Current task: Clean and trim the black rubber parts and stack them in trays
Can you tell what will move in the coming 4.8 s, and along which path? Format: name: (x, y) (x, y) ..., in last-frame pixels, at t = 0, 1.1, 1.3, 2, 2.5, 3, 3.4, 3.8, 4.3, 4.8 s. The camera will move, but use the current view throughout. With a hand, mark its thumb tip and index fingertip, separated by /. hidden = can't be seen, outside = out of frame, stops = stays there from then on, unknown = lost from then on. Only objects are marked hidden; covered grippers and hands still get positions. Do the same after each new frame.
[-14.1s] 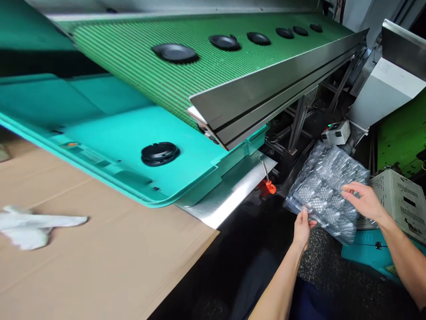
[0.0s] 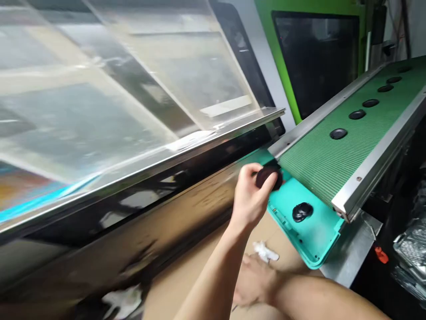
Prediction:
round black rubber part: (269, 176) (218, 283) (220, 280) (220, 278) (219, 275) (228, 277) (223, 286) (209, 300) (219, 284) (224, 292)
cream sponge pad: hidden (220, 269) (224, 261) (225, 258) (231, 251) (231, 252) (232, 253) (239, 249) stops
white cloth: (265, 253) (265, 253) (265, 253) (265, 253) (265, 253) (265, 253) (265, 253) (254, 264) (236, 281) (227, 280)
left hand: (275, 174)/(264, 166) (211, 276)/(218, 268) (211, 275)/(218, 267) (211, 274)/(217, 264) (211, 272)/(217, 262) (209, 274)/(212, 265) (224, 272)/(226, 261) (184, 289)/(207, 286) (205, 282)/(219, 269) (209, 280)/(233, 280)
right hand: (225, 297)/(230, 283) (220, 283)/(217, 273) (221, 283)/(219, 268) (222, 271)/(225, 255) (229, 264)/(231, 253) (229, 276)/(228, 263) (230, 261)/(234, 251) (253, 237)/(258, 229) (235, 275)/(246, 276) (234, 277)/(244, 274)

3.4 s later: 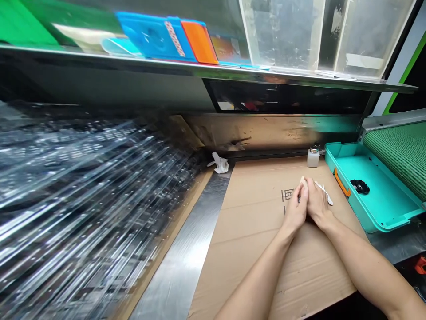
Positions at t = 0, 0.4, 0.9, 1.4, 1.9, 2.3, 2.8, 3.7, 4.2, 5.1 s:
round black rubber part: (300, 196) (283, 199) (288, 195) (295, 201) (292, 198) (293, 197) (290, 197) (282, 195) (291, 187) (294, 191)
cream sponge pad: (304, 181) (310, 183) (310, 183) (310, 183) (310, 183) (310, 183) (310, 183) (290, 191) (304, 185) (305, 183)
white cloth: (325, 193) (319, 196) (311, 199) (301, 195) (304, 189) (297, 198) (297, 196) (335, 197) stops
left hand: (307, 188)/(304, 183) (273, 181)/(285, 190) (281, 187)/(291, 186) (292, 186)/(299, 199) (285, 187)/(296, 189) (289, 189)/(298, 189) (285, 190)/(295, 189) (279, 188)/(288, 183) (289, 186)/(283, 179) (295, 195)/(282, 184)
right hand: (303, 185)/(303, 182) (320, 182)/(321, 180) (309, 196)/(310, 202) (301, 197)/(303, 201) (303, 190)/(303, 188) (297, 200)/(296, 200) (299, 197)/(298, 198) (291, 200)/(287, 191) (304, 194)/(304, 192) (304, 194)/(303, 190)

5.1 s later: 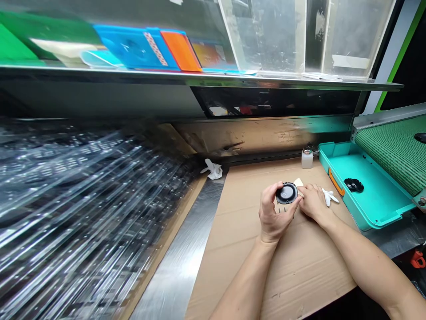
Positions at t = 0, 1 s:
round black rubber part: (286, 193) (269, 204)
left hand: (287, 196)/(273, 186) (280, 209)/(268, 198)

